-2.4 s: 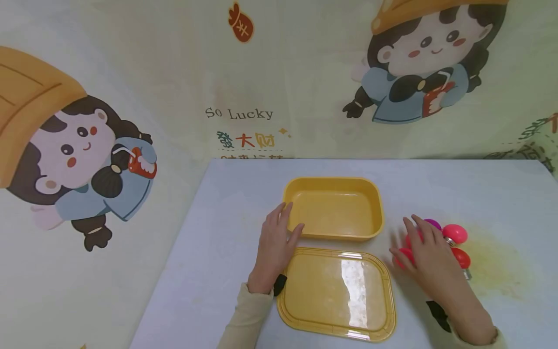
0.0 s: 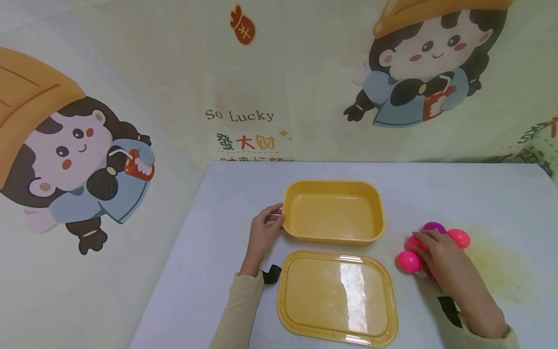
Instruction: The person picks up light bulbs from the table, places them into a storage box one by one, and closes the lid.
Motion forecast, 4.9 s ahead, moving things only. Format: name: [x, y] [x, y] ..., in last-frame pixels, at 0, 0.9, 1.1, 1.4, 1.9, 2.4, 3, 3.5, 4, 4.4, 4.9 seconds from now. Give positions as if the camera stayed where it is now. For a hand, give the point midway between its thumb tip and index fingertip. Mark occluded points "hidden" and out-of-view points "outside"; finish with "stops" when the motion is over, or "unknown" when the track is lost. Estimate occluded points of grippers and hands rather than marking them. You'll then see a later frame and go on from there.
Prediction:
pink light bulb: [417, 244] [414, 236] [413, 233] [410, 229] [398, 221] [389, 216] [373, 209] [360, 205] [340, 203] [325, 200] [311, 198]
right hand: [416, 248] [414, 241] [415, 238] [412, 233] [401, 225] [390, 220] [373, 212] [359, 207] [340, 205] [324, 203] [309, 198]

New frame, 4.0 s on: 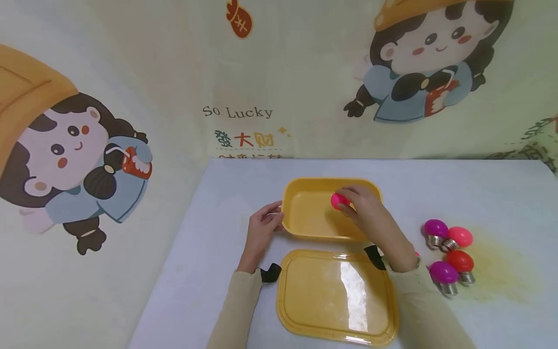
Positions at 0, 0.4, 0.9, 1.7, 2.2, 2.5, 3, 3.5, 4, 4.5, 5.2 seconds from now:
pink light bulb: [340, 202] [325, 199] [310, 197] [306, 197] [303, 200] [297, 203] stops
right hand: [340, 204] [324, 201] [308, 196] [301, 193] [300, 196] [298, 195] [301, 194] [316, 195] [335, 199] [354, 206] [382, 213]

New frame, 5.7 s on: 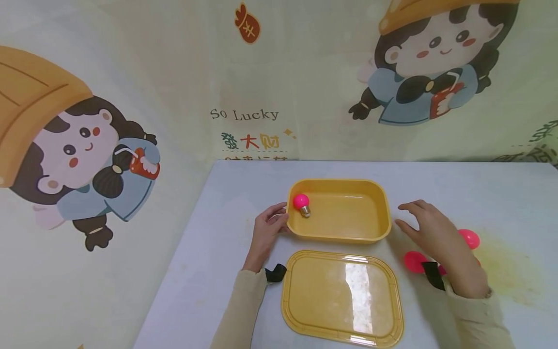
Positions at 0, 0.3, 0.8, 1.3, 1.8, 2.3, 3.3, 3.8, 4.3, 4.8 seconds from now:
purple light bulb: [441, 232] [441, 232] [441, 232] [441, 232] [445, 234] [444, 233] [429, 219] [413, 211] [400, 205] [388, 201]
right hand: [401, 219] [411, 221] [424, 226] [435, 231] [445, 235] [445, 235] [427, 222] [412, 213] [398, 208] [386, 205]

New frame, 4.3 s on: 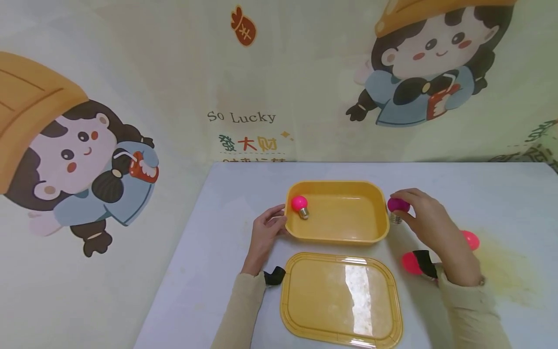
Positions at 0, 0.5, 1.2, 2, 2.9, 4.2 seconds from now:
purple light bulb: [398, 207] [386, 203] [353, 201] [327, 202] [313, 203] [329, 209]
right hand: [396, 210] [383, 206] [351, 203] [324, 204] [310, 205] [318, 202]

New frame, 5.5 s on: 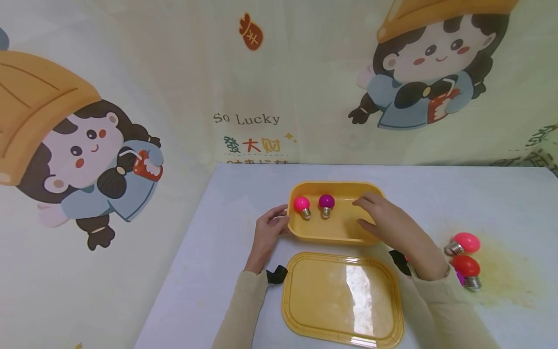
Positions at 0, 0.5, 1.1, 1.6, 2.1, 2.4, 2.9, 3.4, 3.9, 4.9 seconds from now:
pink light bulb: [416, 264] [416, 264] [416, 264] [416, 264] [417, 263] [419, 263] [417, 256] [410, 246] [401, 234] [376, 211]
right hand: [359, 216] [377, 227] [392, 240] [406, 253] [409, 265] [410, 269] [408, 261] [401, 251] [393, 239] [368, 215]

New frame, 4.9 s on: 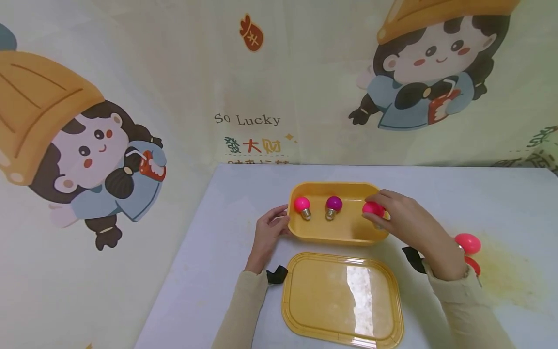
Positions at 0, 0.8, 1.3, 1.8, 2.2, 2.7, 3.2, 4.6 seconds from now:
pink light bulb: [374, 211] [355, 203] [351, 200] [347, 200] [344, 200] [340, 201] stops
right hand: [367, 215] [348, 203] [344, 200] [340, 200] [337, 201] [334, 203] [332, 204] [345, 200]

